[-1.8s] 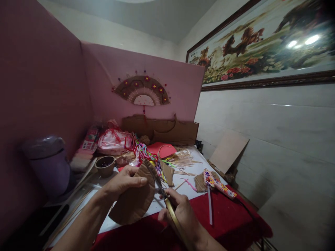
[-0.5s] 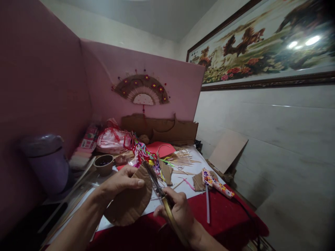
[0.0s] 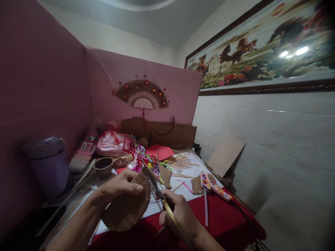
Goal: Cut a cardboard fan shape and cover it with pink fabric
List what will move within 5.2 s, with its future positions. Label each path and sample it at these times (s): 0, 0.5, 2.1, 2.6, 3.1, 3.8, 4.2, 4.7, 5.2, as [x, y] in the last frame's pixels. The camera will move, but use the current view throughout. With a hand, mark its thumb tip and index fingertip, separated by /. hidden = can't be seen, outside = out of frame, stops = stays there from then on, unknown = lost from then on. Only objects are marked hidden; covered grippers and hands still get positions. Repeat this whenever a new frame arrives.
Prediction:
gold-handled scissors: [162, 199] [162, 198] hidden [156, 166] [163, 162] [163, 161] [157, 166] stops
fan-shaped cardboard piece: [128, 205] [127, 204] [140, 176] [141, 175] [144, 171] [146, 172] [144, 175] [140, 170] [140, 167]
left hand: [142, 190]/[146, 193] [141, 190]/[144, 193] [137, 162]/[137, 159] [139, 164]/[141, 160] [140, 169]/[143, 160] [134, 162]/[136, 157] [133, 163]/[132, 161] [128, 161]/[129, 159] [128, 160]/[127, 157]

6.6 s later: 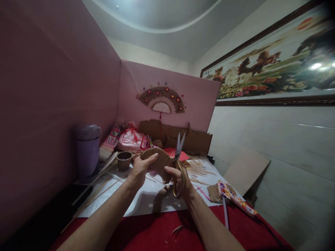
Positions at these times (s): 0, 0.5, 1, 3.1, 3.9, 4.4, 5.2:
gold-handled scissors: [177, 162] hidden hidden hidden [181, 159] [183, 158] [188, 156]
fan-shaped cardboard piece: [160, 162] [165, 160] [162, 162] [155, 177] [161, 158] [155, 156] [157, 158]
left hand: [158, 154]/[156, 151] [160, 155]/[161, 150] [158, 152]/[157, 150] [161, 166]/[163, 163] [166, 162]/[167, 157] [162, 161]/[163, 158] [165, 164]/[165, 160]

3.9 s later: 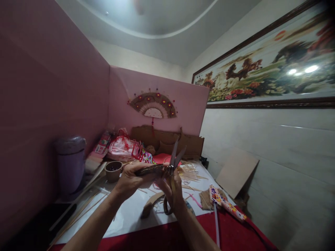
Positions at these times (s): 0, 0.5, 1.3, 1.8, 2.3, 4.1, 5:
gold-handled scissors: [171, 171] [173, 169] [177, 168] [178, 169] stops
fan-shaped cardboard piece: [150, 171] [144, 169] [146, 172] stops
right hand: [157, 178]/[161, 168] [170, 191]/[172, 168] [181, 196]/[177, 166] [181, 195]/[179, 168] [180, 190]/[181, 171] [181, 200]/[180, 172] [181, 200]/[179, 171]

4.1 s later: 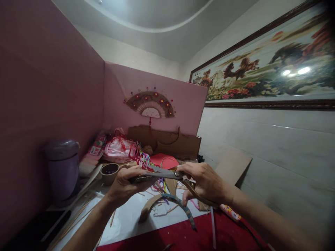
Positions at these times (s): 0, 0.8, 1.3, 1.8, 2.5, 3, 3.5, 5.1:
gold-handled scissors: [178, 175] [178, 175] [178, 176] [178, 177] [165, 175] [187, 167] [187, 168] [183, 170]
fan-shaped cardboard piece: [143, 178] [143, 179] [142, 179] [144, 179] [133, 164] [133, 165] [134, 164] [141, 171]
fan-shaped ribbed cardboard piece: hidden hidden hidden hidden [133, 161] [133, 163] [134, 162] [141, 169]
right hand: [180, 206]/[178, 176] [180, 207]/[178, 175] [179, 203]/[179, 173] [178, 200]/[184, 182] [163, 184]/[167, 180] [184, 168]/[186, 170] [190, 170]/[191, 165] unknown

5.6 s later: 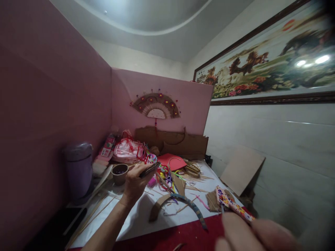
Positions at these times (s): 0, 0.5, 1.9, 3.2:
fan-shaped cardboard piece: [149, 170] [149, 170] [156, 176] [161, 171]
left hand: [154, 172]/[154, 166] [154, 172]/[155, 166] [149, 167]/[143, 159] [146, 166]/[143, 165]

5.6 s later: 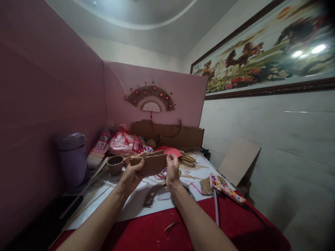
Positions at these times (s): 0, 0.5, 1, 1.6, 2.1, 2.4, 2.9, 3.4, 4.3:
fan-shaped cardboard piece: [152, 165] [150, 167] [152, 164] [149, 165] [152, 166] [153, 167] [150, 167] [151, 167] [162, 152]
left hand: [146, 160]/[146, 151] [150, 164]/[151, 157] [140, 155]/[145, 155] [142, 157]/[143, 155] [144, 158]/[145, 158] [150, 160]/[149, 159] [145, 161]/[144, 161] [145, 162]/[144, 161] [139, 160]/[140, 161]
right hand: [168, 153]/[167, 153] [159, 156]/[165, 147] [160, 156]/[162, 155] [161, 156]/[160, 158] [163, 154]/[163, 158] [166, 154]/[164, 158] [161, 157]/[159, 160] [160, 158]/[161, 159] [172, 154]/[175, 156]

